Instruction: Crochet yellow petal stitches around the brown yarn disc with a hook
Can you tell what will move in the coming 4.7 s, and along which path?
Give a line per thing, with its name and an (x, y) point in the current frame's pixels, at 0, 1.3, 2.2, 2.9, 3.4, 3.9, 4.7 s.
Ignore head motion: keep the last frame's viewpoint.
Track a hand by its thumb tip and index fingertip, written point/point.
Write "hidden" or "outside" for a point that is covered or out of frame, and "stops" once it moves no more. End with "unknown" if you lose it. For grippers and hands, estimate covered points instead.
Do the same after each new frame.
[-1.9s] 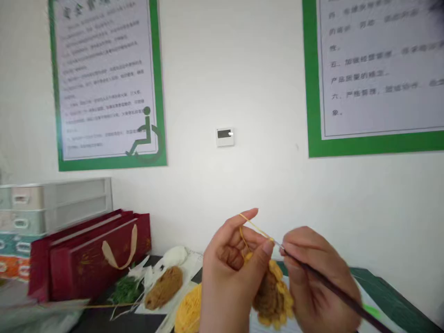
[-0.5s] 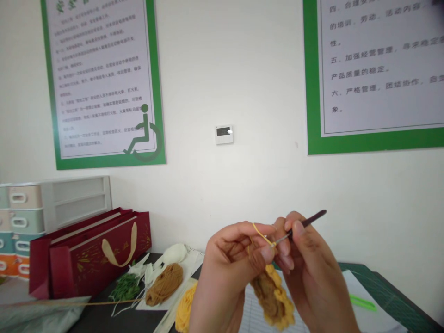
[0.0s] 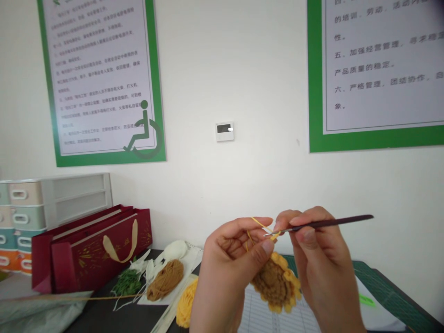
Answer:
crochet hook with dark handle: (319, 224) (319, 274) hidden (320, 224) (335, 228) (345, 263) (296, 274)
brown crocheted disc with yellow petals: (274, 280) (267, 269) (284, 302) (275, 279) (271, 279) (271, 278) (262, 273)
left hand: (283, 240)/(271, 223) (274, 230)/(257, 210) (285, 256)/(278, 221) (281, 239)/(268, 218) (275, 239)/(266, 225) (272, 238)/(263, 222) (275, 232)/(259, 212)
right hand: (302, 226)/(297, 228) (283, 249)/(281, 246) unknown

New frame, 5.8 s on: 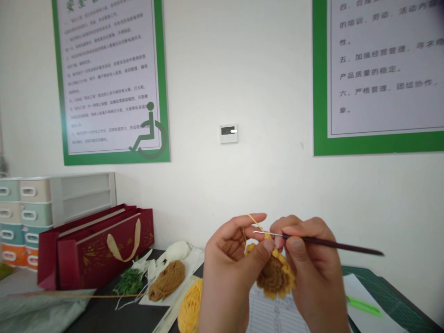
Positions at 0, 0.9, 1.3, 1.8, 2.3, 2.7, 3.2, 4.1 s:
crochet hook with dark handle: (316, 240) (329, 236) (305, 232) (326, 231) (351, 267) (344, 274) (332, 278) (309, 230)
brown crocheted disc with yellow petals: (273, 273) (272, 293) (275, 299) (276, 289) (275, 290) (273, 281) (276, 277) (273, 285)
left hand: (278, 238)/(264, 216) (283, 265)/(277, 237) (287, 272)/(279, 249) (283, 260)/(272, 232) (286, 262)/(273, 233) (289, 254)/(270, 224) (297, 249)/(269, 213) (287, 262)/(274, 235)
right hand: (290, 237)/(288, 242) (318, 235)/(307, 243) (304, 223)/(296, 241) (316, 230)/(305, 238) (312, 256)/(304, 253) (294, 254)/(301, 254) (299, 250)/(303, 263) (310, 222)/(302, 243)

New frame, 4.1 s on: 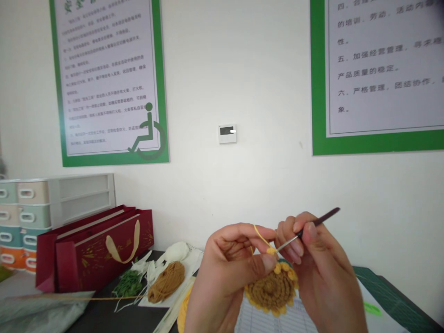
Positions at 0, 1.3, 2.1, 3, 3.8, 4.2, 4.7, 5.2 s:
crochet hook with dark handle: (307, 229) (329, 227) (334, 284) (343, 277) (350, 263) (346, 278) (319, 282) (330, 234)
brown crocheted disc with yellow petals: (271, 285) (272, 270) (272, 268) (270, 271) (271, 267) (272, 268) (269, 262) (269, 264)
left hand: (285, 262)/(272, 235) (277, 247)/(267, 226) (276, 246)/(265, 223) (273, 240)/(261, 221) (276, 239)/(262, 221) (277, 242)/(262, 221) (279, 240)/(264, 219) (272, 235)/(262, 217)
right hand: (308, 221)/(300, 242) (314, 232)/(305, 232) (286, 260)/(290, 259) (302, 259)/(300, 252) (310, 255)/(306, 252) (304, 261)/(301, 260) (282, 251)/(281, 258) (312, 229)/(303, 238)

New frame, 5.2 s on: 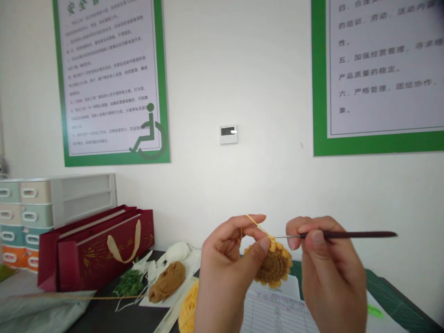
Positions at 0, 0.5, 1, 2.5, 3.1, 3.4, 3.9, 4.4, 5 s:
crochet hook with dark handle: (332, 235) (297, 225) (329, 258) (313, 233) (334, 230) (355, 248) (322, 281) (301, 276) (314, 226)
brown crocheted disc with yellow petals: (271, 264) (276, 266) (271, 264) (268, 271) (268, 270) (267, 271) (271, 274) (266, 267) (263, 264)
left hand: (273, 236)/(264, 218) (277, 234)/(268, 214) (281, 237)/(266, 216) (281, 244)/(267, 217) (277, 244)/(264, 220) (277, 244)/(264, 220) (281, 243)/(266, 218) stops
right hand: (313, 229)/(304, 238) (288, 217)/(283, 234) (287, 241)/(287, 246) (288, 232)/(284, 232) (314, 236)/(305, 234) (315, 247)/(307, 246) (288, 262)/(291, 259) (285, 251)/(279, 260) (301, 221)/(297, 242)

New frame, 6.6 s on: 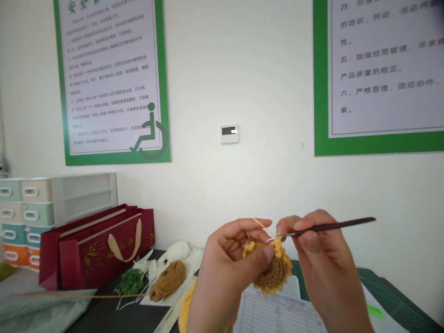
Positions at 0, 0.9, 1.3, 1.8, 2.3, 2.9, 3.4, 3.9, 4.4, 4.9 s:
crochet hook with dark handle: (321, 228) (350, 278) (338, 290) (304, 278) (316, 228) (309, 231) (319, 239) (359, 249) (308, 238) (319, 231)
brown crocheted disc with yellow petals: (269, 267) (264, 271) (272, 276) (263, 263) (265, 262) (277, 273) (272, 262) (278, 281) (267, 268) (264, 258)
left hand: (283, 246)/(270, 224) (273, 243)/(265, 225) (285, 250)/(270, 222) (282, 239)/(259, 205) (280, 238)/(262, 207) (272, 227)/(261, 207) (282, 236)/(263, 210) (294, 261)/(276, 217) (285, 243)/(268, 213) (287, 247)/(269, 216)
right hand: (305, 231)/(299, 231) (304, 266)/(300, 262) (299, 270)/(303, 268) (288, 247)/(282, 253) (308, 223)/(300, 240) (297, 226)/(292, 243) (296, 234)/(293, 243) (322, 245)/(316, 246) (286, 238)/(284, 239) (293, 229)/(288, 229)

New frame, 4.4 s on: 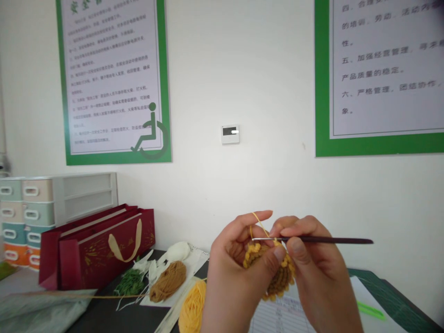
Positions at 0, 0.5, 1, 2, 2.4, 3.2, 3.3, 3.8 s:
crochet hook with dark handle: (312, 240) (323, 233) (333, 229) (368, 270) (351, 278) (314, 227) (305, 228) (339, 269)
brown crocheted disc with yellow petals: (271, 270) (267, 260) (273, 276) (269, 275) (270, 276) (261, 257) (260, 258) (257, 254)
left hand: (289, 245)/(271, 214) (290, 249)/(272, 218) (284, 256)/(274, 221) (286, 258)/(272, 221) (290, 261)/(271, 217) (290, 246)/(271, 217) (291, 246)/(269, 215) (288, 240)/(263, 209)
right hand: (290, 239)/(287, 240) (297, 231)/(292, 231) (315, 232)/(310, 236) (321, 260)/(314, 258) (299, 264)/(304, 261) (307, 223)/(300, 240) (300, 220)/(296, 245) (298, 247)/(297, 259)

